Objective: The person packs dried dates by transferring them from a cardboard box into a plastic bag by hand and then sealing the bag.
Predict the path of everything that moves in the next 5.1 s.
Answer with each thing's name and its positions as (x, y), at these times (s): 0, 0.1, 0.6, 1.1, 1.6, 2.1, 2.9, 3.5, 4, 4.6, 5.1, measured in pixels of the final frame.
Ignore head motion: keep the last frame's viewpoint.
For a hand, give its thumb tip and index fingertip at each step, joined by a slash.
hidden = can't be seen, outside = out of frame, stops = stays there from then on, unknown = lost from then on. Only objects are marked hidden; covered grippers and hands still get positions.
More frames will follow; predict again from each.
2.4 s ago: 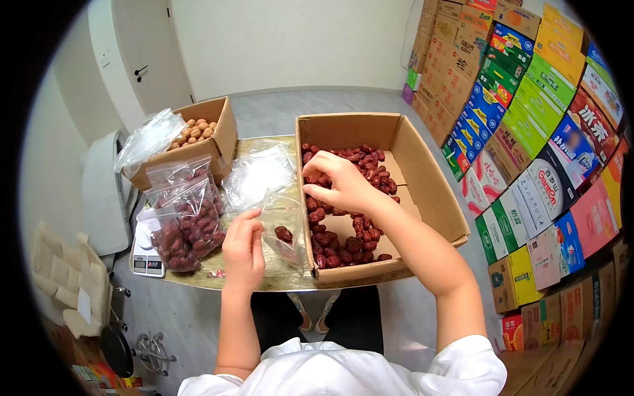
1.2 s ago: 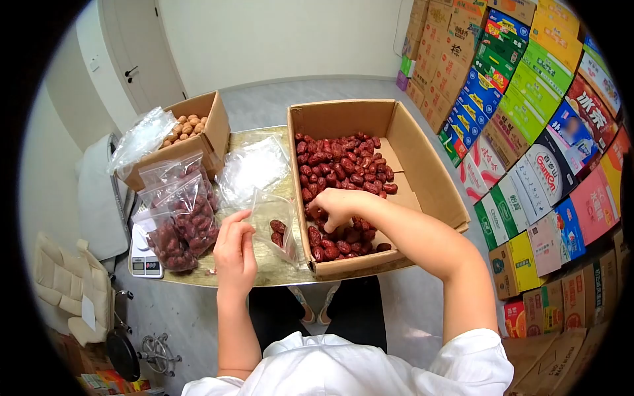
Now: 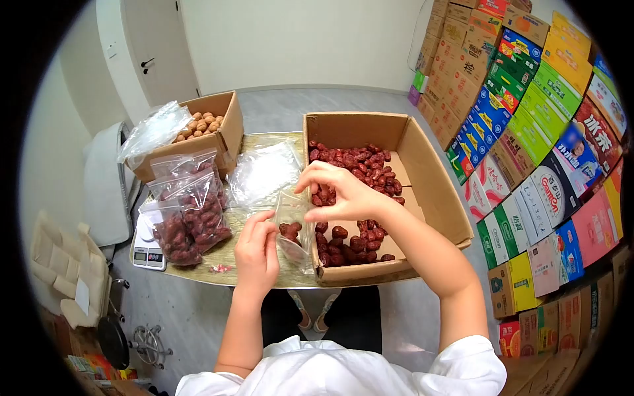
clear zip bag: (293, 232) (294, 232) (292, 233) (291, 233) (292, 234) (297, 232) (283, 228) (274, 242) (274, 246) (271, 240) (284, 237)
handful of red dates: hidden hidden hidden hidden (328, 220) (315, 169) hidden hidden hidden hidden hidden
handful of red dates: hidden hidden hidden hidden hidden hidden hidden hidden hidden (333, 195) (299, 194)
left hand: (268, 232)/(273, 229) (268, 233)/(274, 230) (267, 235)/(270, 232) (266, 238)/(269, 235) (268, 240)/(272, 236) (277, 234)/(278, 230) (259, 229)/(261, 224) (250, 231)/(256, 227) (255, 236)/(258, 233) (248, 228)/(251, 228) (266, 226)/(267, 223)
right hand: (307, 220)/(300, 193) (308, 203)/(308, 186) (338, 227)/(318, 210) (334, 235)/(314, 217) (337, 230)/(322, 218) (307, 181)/(305, 159) (309, 187)/(309, 173) (331, 224)/(317, 197) (331, 227)/(321, 208) (340, 198)/(332, 193) (301, 209)/(291, 198)

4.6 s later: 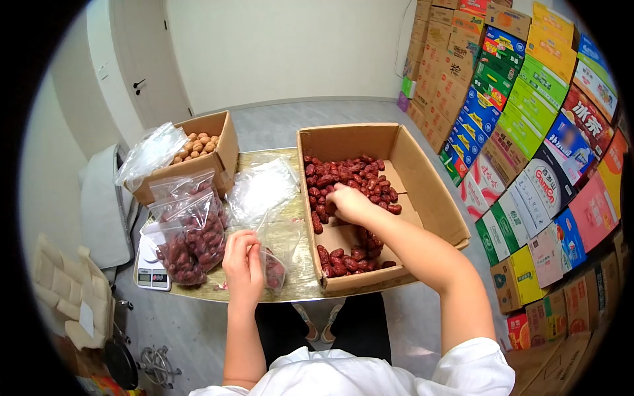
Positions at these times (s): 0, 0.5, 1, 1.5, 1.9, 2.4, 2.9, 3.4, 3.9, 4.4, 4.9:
clear zip bag: (274, 255) (287, 252) (288, 254) (282, 254) (284, 252) (285, 252) (285, 252) (289, 256) (287, 252) (292, 251) (293, 251)
handful of red dates: (331, 208) (299, 210) (290, 232) (284, 249) hidden hidden hidden hidden hidden hidden hidden
handful of red dates: hidden hidden hidden hidden (330, 246) (328, 247) (323, 183) (291, 231) hidden hidden hidden
left hand: (251, 245)/(254, 245) (269, 242)/(269, 240) (269, 242)/(270, 240) (265, 246)/(267, 245) (268, 250)/(269, 249) (270, 250)/(271, 249) (268, 248)/(270, 248) (274, 247)/(276, 246) (273, 252)/(274, 249) (277, 256)/(278, 253) (276, 255)/(279, 252)
right hand: (338, 210)/(330, 206) (301, 224)/(291, 213) (298, 249)/(284, 226) (343, 241)/(337, 230) (338, 266)/(332, 250) (339, 263)/(325, 243) (326, 192)/(318, 175) (302, 239)/(290, 220) (330, 216)/(329, 206) (366, 266)/(343, 251) (358, 264)/(351, 259)

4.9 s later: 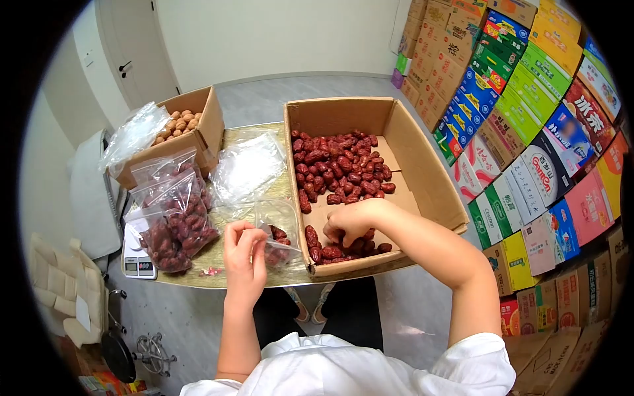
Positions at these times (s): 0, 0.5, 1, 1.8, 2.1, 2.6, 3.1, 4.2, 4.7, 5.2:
handful of red dates: (337, 237) (334, 240) (331, 241) (325, 201) (312, 179) hidden hidden hidden hidden hidden
handful of red dates: hidden hidden hidden hidden hidden hidden hidden (320, 225) (320, 225) (315, 159)
right hand: (348, 247)/(341, 242) (350, 255)/(339, 244) (351, 255)/(340, 243) (330, 216)/(324, 201) (300, 196)/(308, 175) (287, 178)/(294, 172) (336, 239)/(308, 223) (335, 236)/(312, 208) (333, 232)/(315, 217) (307, 170)/(307, 149)

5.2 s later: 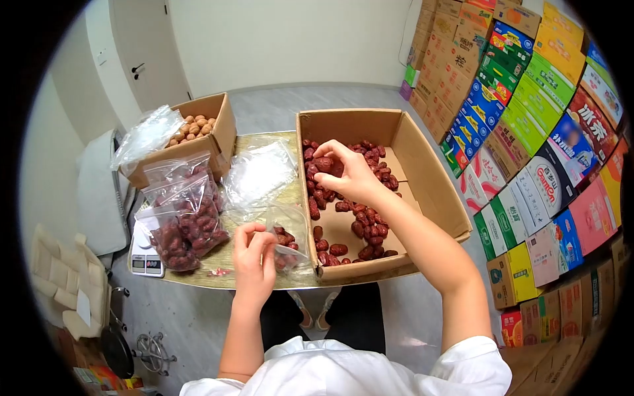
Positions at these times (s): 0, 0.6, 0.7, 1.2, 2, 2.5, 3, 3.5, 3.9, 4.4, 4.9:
handful of red dates: hidden hidden hidden hidden (323, 229) (325, 189) (309, 209) hidden hidden hidden hidden
right hand: (319, 177)/(319, 157) (306, 195)/(306, 192) (311, 198)/(312, 198) (323, 242)/(314, 215) (329, 242)/(317, 223) (325, 205)/(318, 185) (296, 226)/(283, 210) (346, 208)/(344, 201) (357, 235)/(353, 216) (358, 241)/(351, 223) (352, 241)/(341, 222)

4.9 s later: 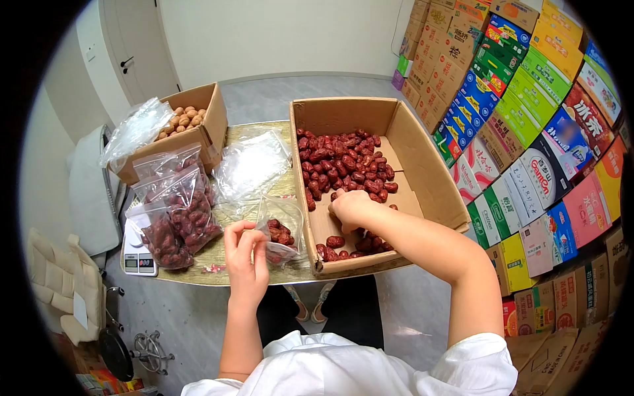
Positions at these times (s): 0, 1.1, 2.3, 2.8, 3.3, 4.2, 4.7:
handful of red dates: (338, 215) (290, 230) hidden hidden hidden hidden hidden
right hand: (350, 233)/(337, 213) (310, 182)/(311, 168) (351, 200)/(343, 194) (313, 171)/(312, 158) (300, 198)/(299, 187) (334, 201)/(337, 188) (339, 198)/(337, 191)

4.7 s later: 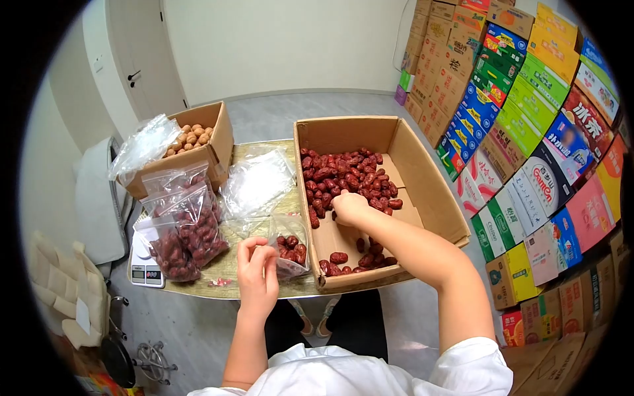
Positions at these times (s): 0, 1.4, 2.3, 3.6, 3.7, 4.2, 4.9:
handful of red dates: hidden hidden (335, 264) (323, 187) (312, 198) hidden hidden
left hand: (271, 259)/(274, 255) (261, 246)/(262, 242) (256, 244)/(264, 243) (265, 253)/(268, 247) (264, 250)/(268, 247) (262, 252)/(267, 248) (268, 255)/(271, 248)
right hand: (342, 215)/(340, 208) (315, 201)/(311, 188) (351, 275)/(327, 259) (313, 208)/(313, 179) (302, 224)/(298, 192) (307, 217)/(308, 200) (329, 279)/(322, 260)

